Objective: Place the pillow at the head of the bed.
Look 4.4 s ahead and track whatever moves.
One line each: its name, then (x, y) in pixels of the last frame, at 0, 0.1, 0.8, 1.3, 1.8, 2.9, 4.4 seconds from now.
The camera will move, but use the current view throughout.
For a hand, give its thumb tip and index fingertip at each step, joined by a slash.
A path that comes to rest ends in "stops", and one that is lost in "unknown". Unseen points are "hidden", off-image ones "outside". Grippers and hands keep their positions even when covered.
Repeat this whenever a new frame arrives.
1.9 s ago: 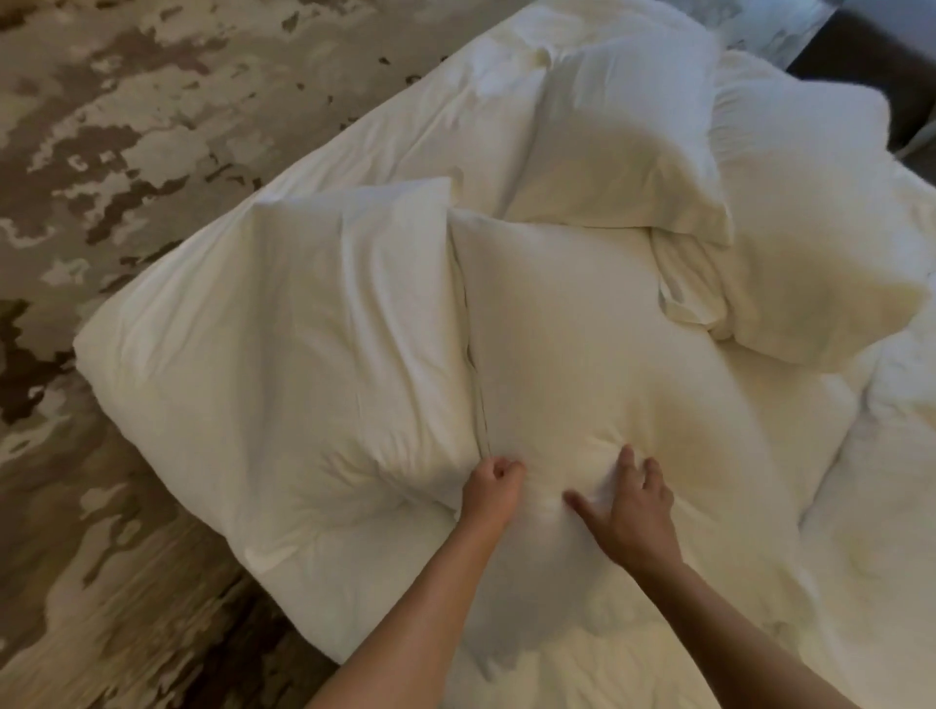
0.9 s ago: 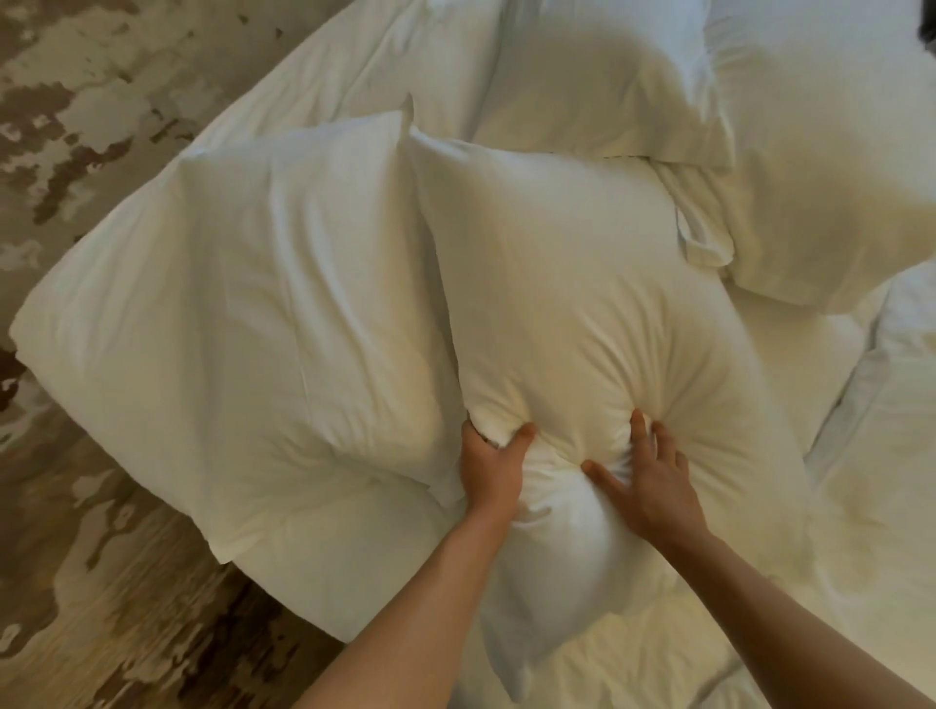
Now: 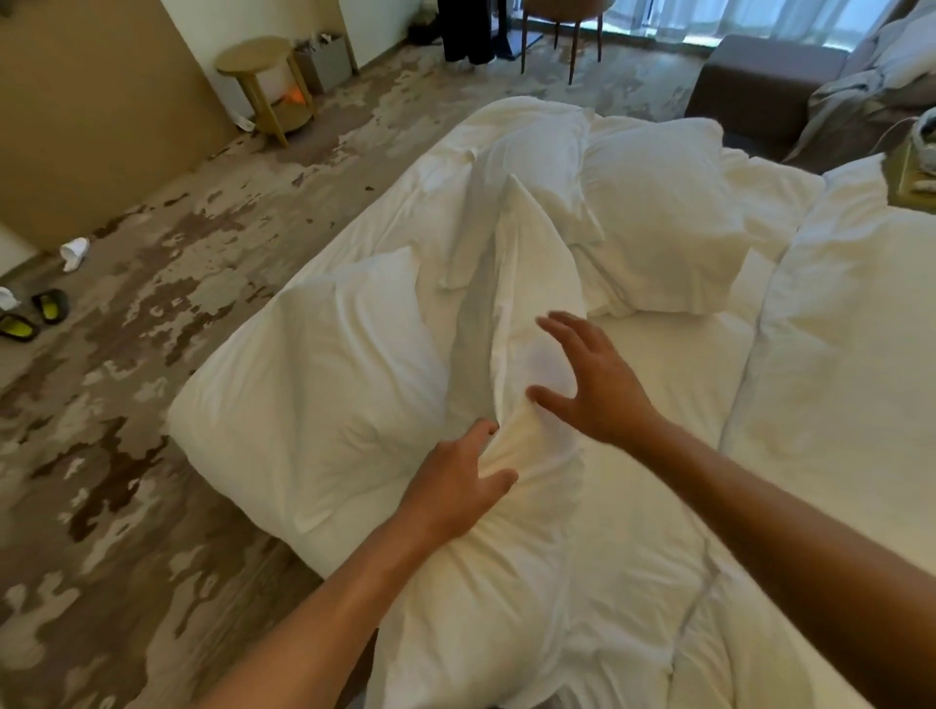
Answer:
large white pillow: (509, 446) (520, 463) (577, 530) (582, 533) (585, 585) outside outside
left hand: (520, 473)/(507, 436) (535, 514)/(525, 465) (558, 564)/(541, 532) (534, 447)/(516, 437) (565, 423)/(553, 423) (588, 554)/(591, 561) (614, 486)/(610, 504)
right hand: (527, 391)/(542, 319) (525, 421)/(502, 340) (576, 457)/(621, 451) (657, 414)/(718, 448) (710, 516)/(773, 599) outside outside

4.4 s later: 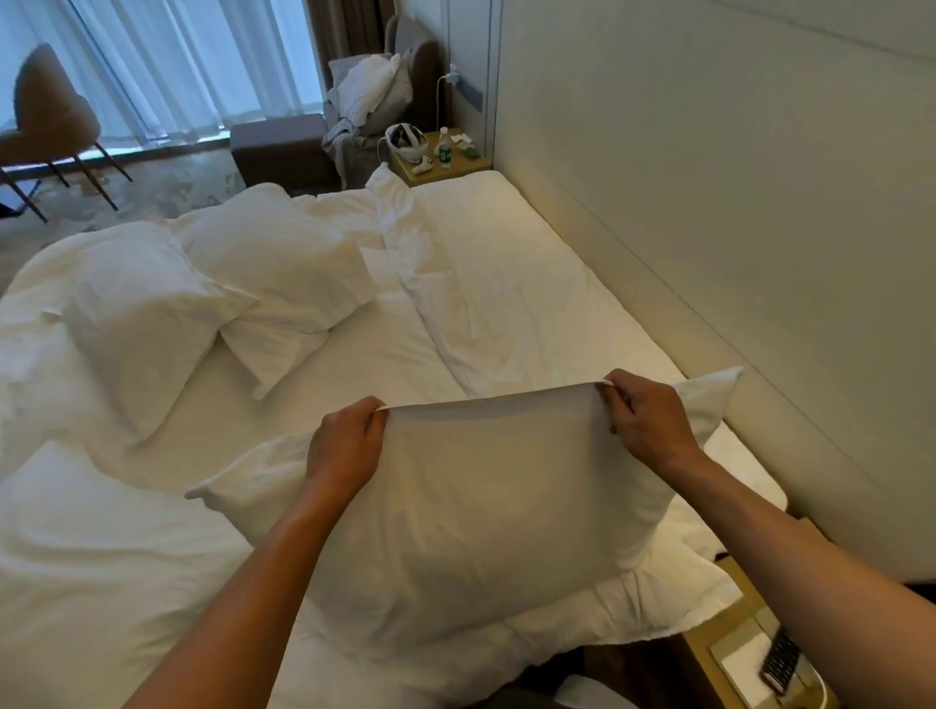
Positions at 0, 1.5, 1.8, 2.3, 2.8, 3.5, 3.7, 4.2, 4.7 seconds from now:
large white pillow: (490, 512) (638, 420) (619, 427) (607, 428) (621, 398) (744, 325) (728, 347) (701, 324) (680, 344)
left hand: (377, 406)/(387, 420) (542, 366)/(538, 389) (521, 375)/(522, 374) (510, 365)/(514, 367) (512, 310)/(518, 325) (646, 210)/(645, 222) (632, 252)/(631, 266) (614, 209)/(611, 218) (597, 252)/(595, 263)
right hand: (604, 382)/(609, 403) (712, 362)/(707, 376) (710, 364)/(704, 372) (718, 366)/(708, 373) (736, 330)/(725, 343) (913, 306)/(898, 328) (860, 349)/(844, 360) (830, 308)/(820, 326) (786, 339)/(776, 347)

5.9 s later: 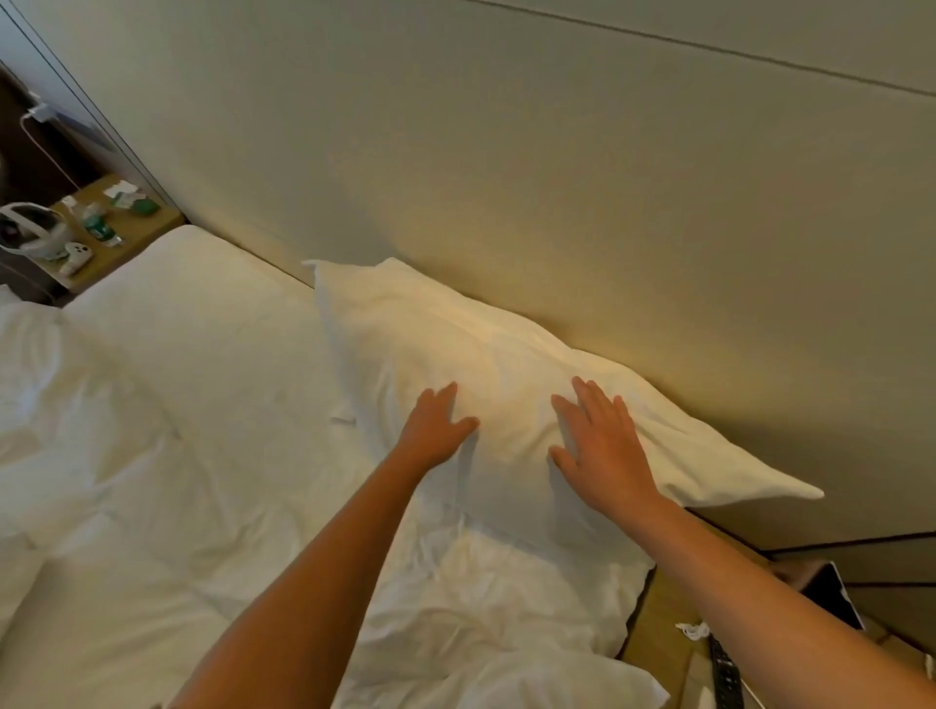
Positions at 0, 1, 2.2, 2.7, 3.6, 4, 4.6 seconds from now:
large white pillow: (512, 417) (559, 428) hidden hidden hidden hidden hidden
left hand: (474, 417)/(447, 382) (507, 487)/(478, 464) unknown
right hand: (552, 445)/(559, 394) (560, 468)/(560, 418) outside outside outside outside outside

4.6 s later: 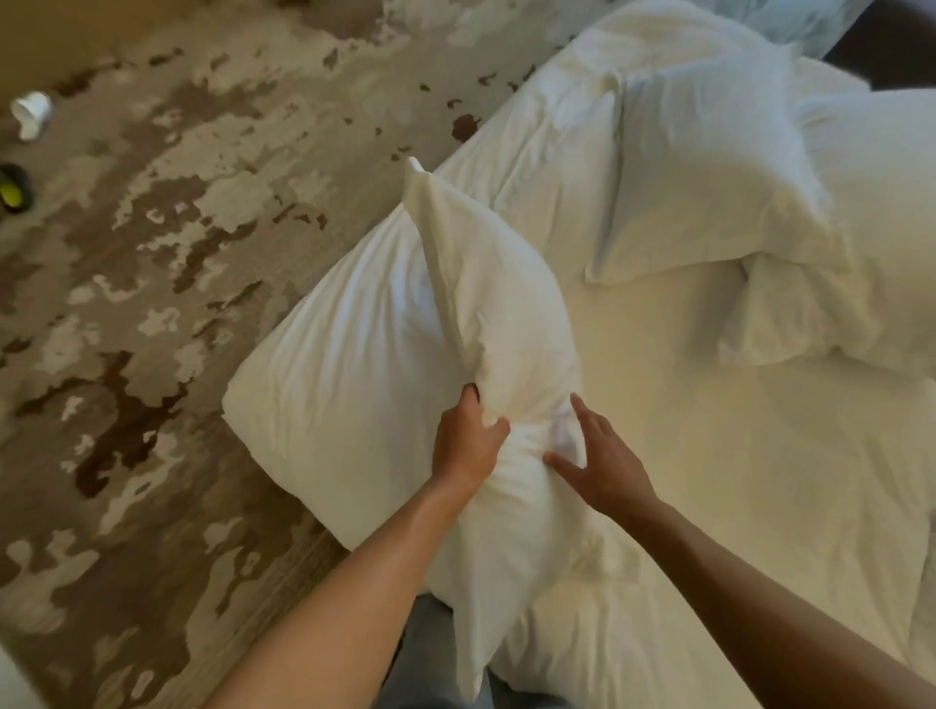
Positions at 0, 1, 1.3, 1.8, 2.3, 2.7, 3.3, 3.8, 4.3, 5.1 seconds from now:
smaller white pillow: (512, 409) (634, 568) (691, 626) (645, 671) (651, 663) (663, 666) (640, 640) (647, 662) outside outside
left hand: (507, 421)/(489, 405) (645, 638)/(640, 592) (721, 622)/(696, 576) (663, 615)/(657, 600) (665, 583)/(655, 577) (662, 574)/(650, 563) (623, 531)/(617, 532) (644, 543)/(623, 550) outside outside
right hand: (544, 456)/(576, 394) (696, 521)/(697, 507) (847, 602)/(854, 606) outside outside outside outside outside outside unknown

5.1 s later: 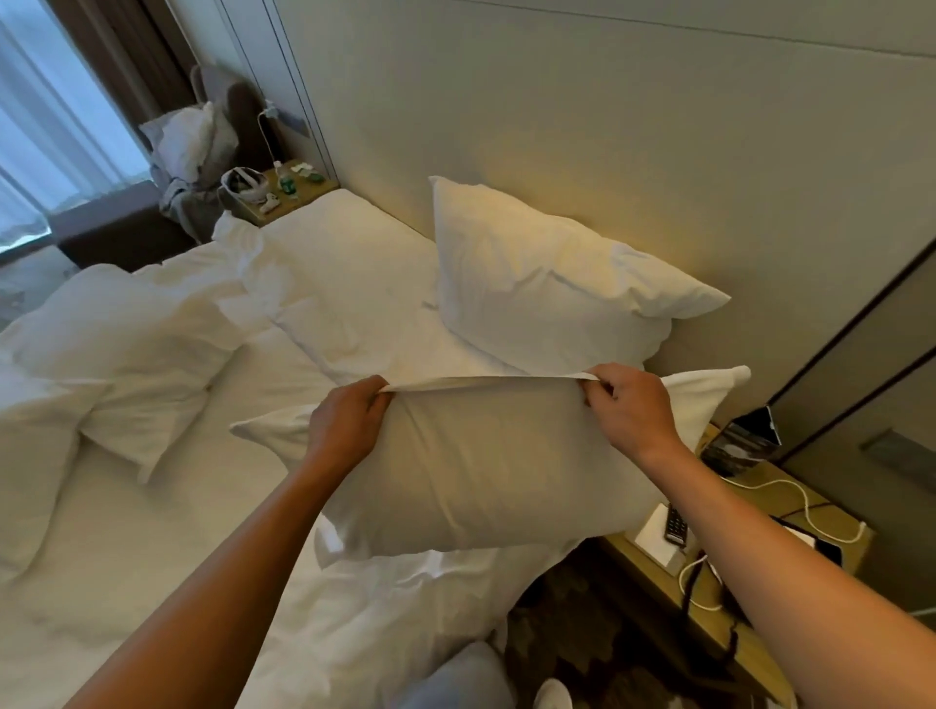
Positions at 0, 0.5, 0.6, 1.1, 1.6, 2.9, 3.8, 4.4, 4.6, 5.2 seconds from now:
smaller white pillow: (490, 460) (454, 381) (449, 391) (449, 372) (446, 367) (476, 323) (469, 312) (459, 308) (468, 310) (477, 309)
left hand: (384, 391)/(387, 401) (380, 336)/(382, 348) (386, 351)/(385, 364) (385, 340)/(390, 344) (384, 329)/(387, 341) (418, 271)/(424, 282) (439, 307)/(420, 291) (434, 312)/(410, 290) (452, 321)/(432, 312) (493, 349)/(466, 336)
right hand: (587, 378)/(584, 400) (537, 347)/(538, 365) (531, 364)/(531, 379) (529, 337)/(527, 347) (528, 331)/(528, 340) (540, 319)/(537, 331) (451, 315)/(477, 288) (450, 284)/(458, 290) (472, 293)/(486, 272) (511, 307)/(521, 309)

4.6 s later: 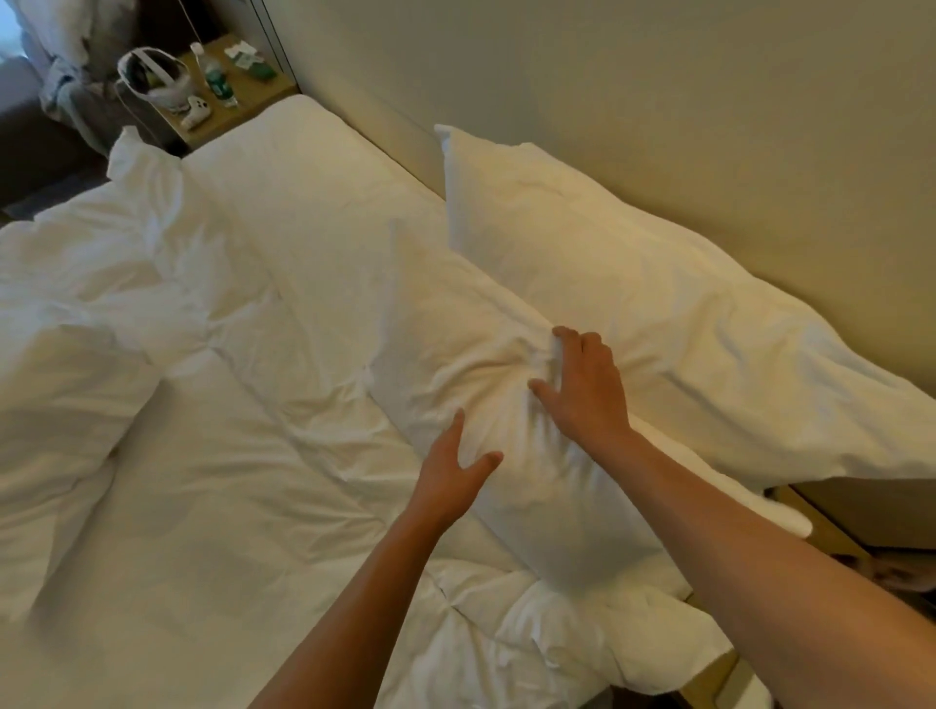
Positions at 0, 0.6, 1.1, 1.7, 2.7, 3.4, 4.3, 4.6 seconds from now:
smaller white pillow: (526, 424) (549, 439) (572, 434) (584, 502) hidden hidden hidden hidden
left hand: (499, 449)/(457, 407) (576, 516)/(520, 462) (623, 527)/(553, 481) outside unknown
right hand: (530, 381)/(557, 339) (609, 430)/(621, 426) (660, 461)/(655, 427) (601, 633)/(585, 572) unknown

